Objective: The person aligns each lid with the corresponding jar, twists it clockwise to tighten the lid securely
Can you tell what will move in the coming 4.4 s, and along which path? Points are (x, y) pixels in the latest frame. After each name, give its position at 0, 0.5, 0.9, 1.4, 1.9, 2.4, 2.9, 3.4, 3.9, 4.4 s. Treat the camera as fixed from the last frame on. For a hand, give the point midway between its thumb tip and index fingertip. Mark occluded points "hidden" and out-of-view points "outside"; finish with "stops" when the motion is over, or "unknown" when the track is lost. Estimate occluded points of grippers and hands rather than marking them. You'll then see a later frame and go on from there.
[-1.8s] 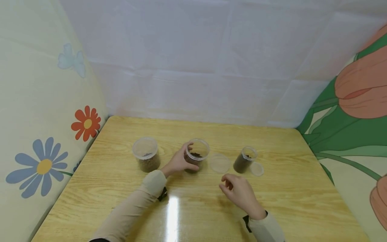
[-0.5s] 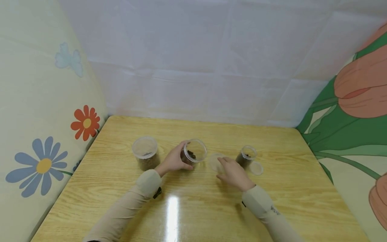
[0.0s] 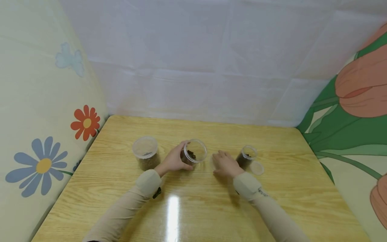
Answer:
wide translucent plastic lid: (216, 162) (217, 162) (216, 162) (215, 161) (215, 161) (220, 156) (217, 153) (208, 151) (201, 150) (199, 150)
right hand: (216, 165) (216, 166) (215, 164) (215, 164) (215, 161) (218, 154) (215, 151) (205, 149) (197, 150) (195, 151)

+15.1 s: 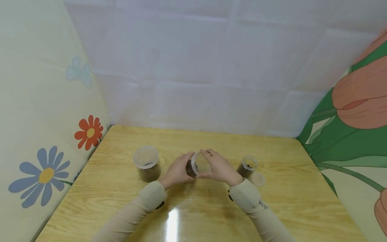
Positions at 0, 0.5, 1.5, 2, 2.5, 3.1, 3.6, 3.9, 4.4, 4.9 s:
wide translucent plastic lid: (203, 163) (203, 164) (203, 163) (204, 164) (204, 163) (202, 161) (198, 158) stops
left hand: (197, 167) (197, 167) (197, 167) (198, 167) (198, 166) (197, 165) (199, 164) (198, 163) (193, 166) (192, 183)
right hand: (200, 164) (203, 161) (202, 167) (202, 167) (203, 166) (203, 164) (212, 169) (215, 176) (220, 187) (233, 200)

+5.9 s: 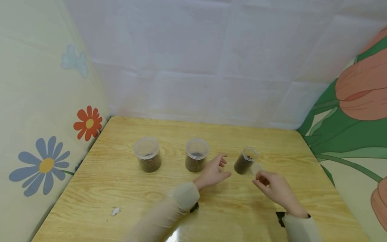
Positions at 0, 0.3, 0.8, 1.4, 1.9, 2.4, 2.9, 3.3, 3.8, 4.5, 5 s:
small translucent plastic lid: (257, 169) (257, 169) (257, 169) (257, 169) (257, 169) (257, 169) (256, 170) (256, 169) (256, 168) (262, 160) (262, 154)
left hand: (232, 166) (241, 163) (245, 161) (251, 160) (246, 158) stops
right hand: (257, 184) (264, 179) (272, 173) (274, 173) (265, 170) (258, 173) (258, 174) (258, 172) (258, 171) (263, 160) (263, 154)

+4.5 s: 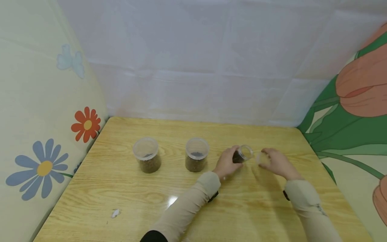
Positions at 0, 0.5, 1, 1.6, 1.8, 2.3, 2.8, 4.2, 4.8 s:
small translucent plastic lid: (262, 159) (262, 153) (254, 151) (249, 152) stops
right hand: (264, 159) (264, 153) (255, 151) (251, 151) stops

